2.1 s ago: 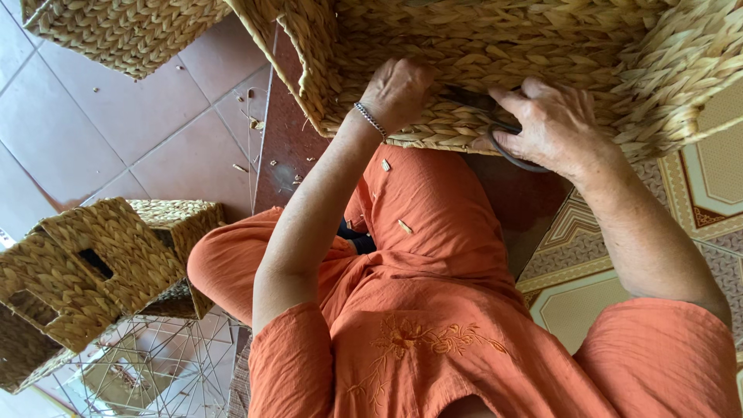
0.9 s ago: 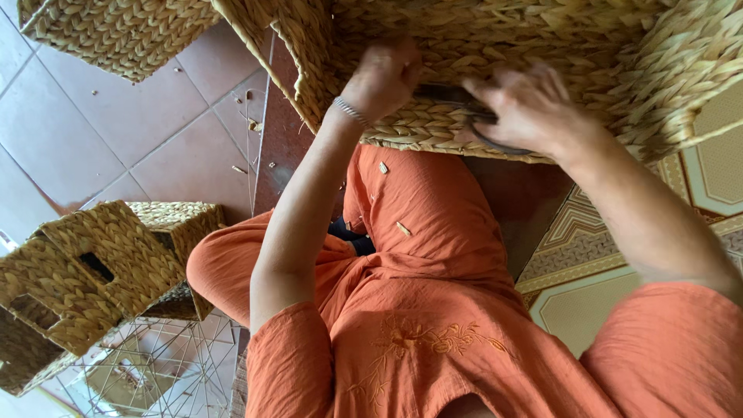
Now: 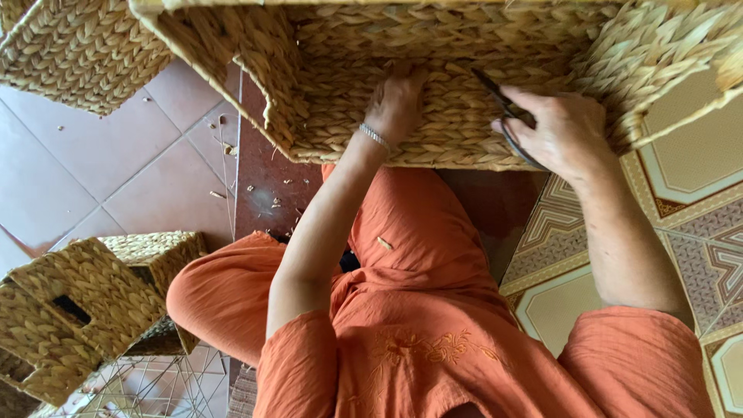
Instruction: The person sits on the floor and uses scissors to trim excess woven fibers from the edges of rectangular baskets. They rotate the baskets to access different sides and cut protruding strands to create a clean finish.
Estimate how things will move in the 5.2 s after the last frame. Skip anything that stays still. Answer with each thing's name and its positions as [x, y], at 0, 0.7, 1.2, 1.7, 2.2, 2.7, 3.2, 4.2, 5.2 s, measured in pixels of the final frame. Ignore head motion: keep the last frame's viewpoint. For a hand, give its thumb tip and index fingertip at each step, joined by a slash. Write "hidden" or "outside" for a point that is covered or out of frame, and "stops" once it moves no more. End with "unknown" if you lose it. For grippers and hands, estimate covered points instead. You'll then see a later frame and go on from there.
rectangular woven basket: [441, 64] [428, 77] [441, 69] [449, 69] [452, 72] [450, 81] [449, 72] [454, 73] [471, 63]
black metal scissors: [511, 110] [471, 102] [462, 99] [437, 97] [438, 97] [366, 119] [361, 112] [351, 98] [359, 67]
left hand: [415, 94]/[425, 78] [440, 178]/[424, 141] [435, 173]/[430, 146] [436, 176]/[431, 145] [435, 180]/[433, 156] [254, 148]/[264, 124] [282, 110]/[299, 91] [274, 73]/[302, 65] [289, 77]/[316, 72]
right hand: [497, 127]/[507, 92] [485, 110]/[475, 92] [453, 112]/[454, 78] [440, 104]/[435, 83] [426, 111]/[427, 89] [366, 131]/[359, 107] [362, 123]/[356, 101] [338, 113]/[337, 92] [358, 55]/[351, 61]

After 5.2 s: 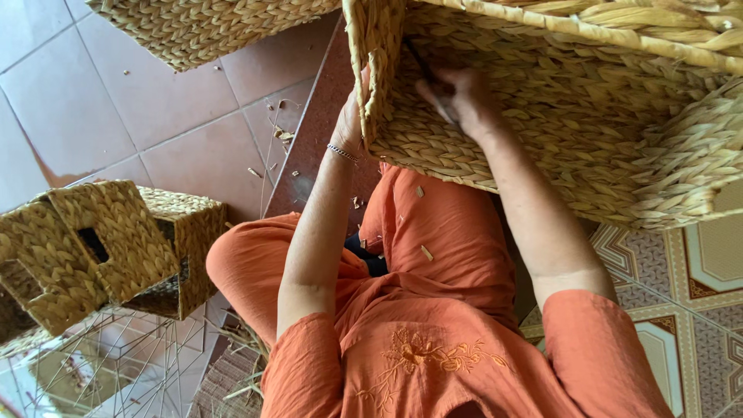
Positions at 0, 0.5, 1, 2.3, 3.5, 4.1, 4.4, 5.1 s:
rectangular woven basket: [540, 99] [527, 82] [554, 71] [412, 219] [406, 231] [401, 205] [398, 202] [411, 200]
black metal scissors: [432, 79] [596, 192] outside [639, 215] [628, 241] [649, 233] [652, 234] [702, 235]
left hand: [361, 73]/[382, 74] [332, 112]/[343, 69] [353, 81]/[354, 54] [244, 190]/[221, 189] [548, 123]/[555, 106] [585, 92]/[587, 77] [575, 125]/[615, 99] [501, 199]/[496, 188]
right hand: [435, 68]/[424, 72] [558, 197]/[584, 165] outside [594, 213]/[614, 200] [583, 233]/[604, 218] [599, 228]/[615, 214] [603, 233]/[617, 217] [623, 255]/[652, 221]

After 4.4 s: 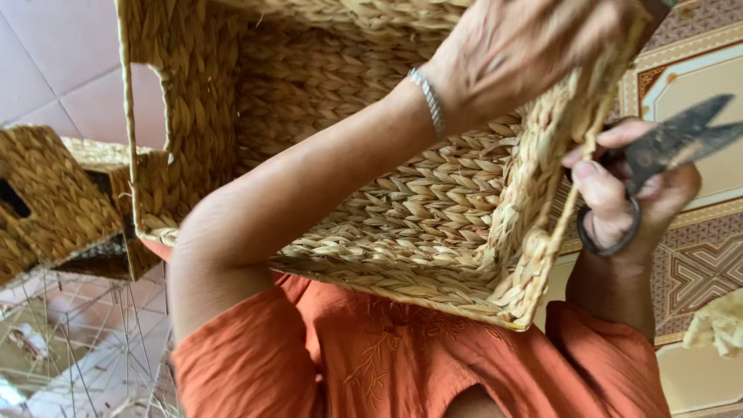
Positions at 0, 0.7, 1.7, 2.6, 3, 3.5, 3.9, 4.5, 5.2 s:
rectangular woven basket: [360, 145] [378, 146] stops
black metal scissors: [644, 163] [700, 162] [645, 118] [563, 119] [494, 96] [297, 72] [294, 76] [292, 69] [296, 63]
left hand: [562, 36]/outside [482, 146]/[476, 134] [504, 176]/[516, 166] [257, 64]/[256, 64] [282, 31]/[269, 25] [259, 49]/[260, 44] [254, 46]/[257, 45] [252, 45]/[255, 44] [254, 52]/[257, 38]
right hand: [588, 166]/[605, 146] [610, 191]/[644, 150] [582, 153]/[626, 99] [522, 145]/[554, 107] [477, 152]/[464, 83] [253, 74]/[312, 93] [257, 82]/[321, 94] [263, 82]/[320, 83] [264, 74]/[320, 77]

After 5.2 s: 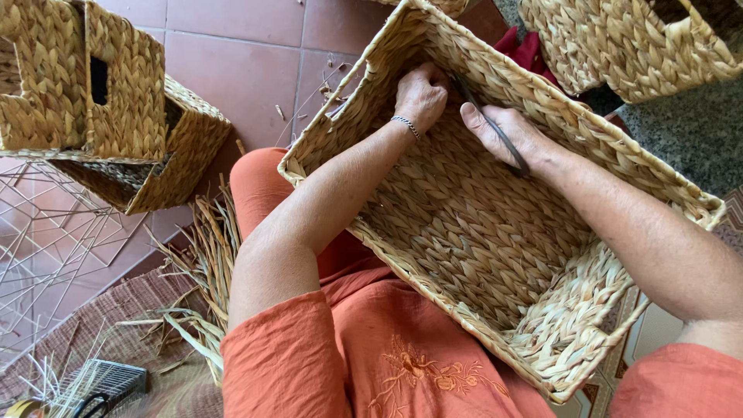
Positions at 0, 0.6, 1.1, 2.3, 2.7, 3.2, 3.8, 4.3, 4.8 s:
rectangular woven basket: [490, 200] [490, 200] [494, 191] [521, 195] [624, 180] [678, 260] outside outside outside
black metal scissors: [482, 116] [478, 119] [548, 95] [703, 279] outside outside outside outside outside
left hand: [435, 85]/[440, 78] [436, 87]/[440, 80] [385, 28]/[374, 12] [346, 114]/[354, 92] [458, 49]/[476, 22] [664, 112]/[669, 78] [647, 114]/[656, 83] [640, 104]/[640, 85] [620, 154]/[638, 106]
right hand: [464, 109]/[479, 134] [459, 117]/[481, 137] [520, 95]/[522, 114] [675, 275]/[677, 267] outside outside outside outside outside

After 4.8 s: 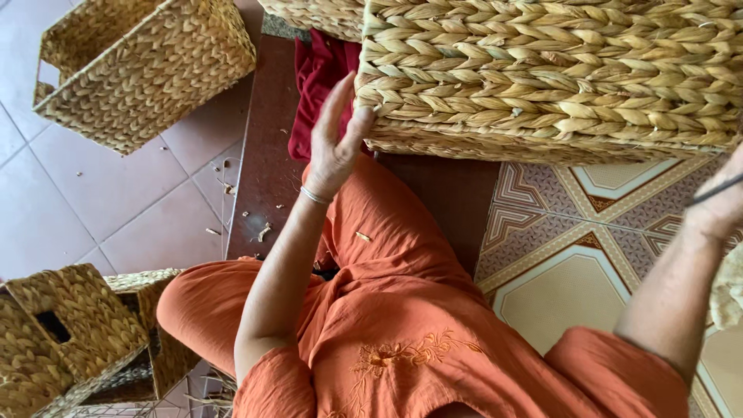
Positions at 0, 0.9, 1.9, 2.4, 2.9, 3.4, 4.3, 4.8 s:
black metal scissors: [722, 186] [536, 108] [514, 112] [525, 138] [512, 139] [519, 129] [483, 184] [436, 177]
left hand: [368, 110]/[348, 70] [429, 79]/[436, 74] [439, 60]/[442, 42] [405, 124]/[408, 115] [396, 92]/[410, 93] [336, 113]/[333, 109] [376, 142]/[370, 135] [381, 155]/[368, 155]
right hand: [726, 148]/[733, 108] [533, 132]/[526, 80] [499, 142]/[508, 72] [511, 164]/[516, 114] [497, 169]/[497, 114] [502, 164]/[518, 103] [476, 204]/[465, 161] [432, 192]/[417, 177]

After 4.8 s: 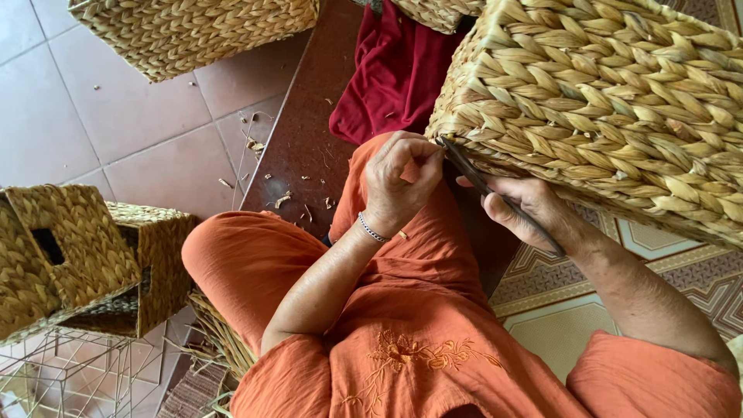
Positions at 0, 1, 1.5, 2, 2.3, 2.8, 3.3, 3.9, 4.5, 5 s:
black metal scissors: [488, 188] [472, 180] [424, 189] [389, 163] [386, 157] [384, 152] [404, 178] [378, 161] [268, 209] [267, 210]
rectangular woven basket: [192, 21] [192, 21] [192, 21] [192, 21] [192, 21] outside [211, 2] [164, 92] [145, 178] [31, 257]
left hand: [440, 153]/[429, 151] [430, 144]/[425, 146] [324, 112]/[325, 105] [298, 22]/[278, 1] outside outside outside/[153, 5] [101, 164]/[128, 174] [80, 274]/[88, 263] [225, 243]/[178, 220]
right hand: [485, 204]/[464, 183] [454, 199]/[455, 146] [419, 197]/[402, 189] [394, 146]/[369, 166] [400, 144]/[370, 168] [400, 141]/[368, 161] [416, 166]/[384, 181] [382, 161]/[379, 175] [266, 230]/[244, 189] [263, 232]/[246, 191]

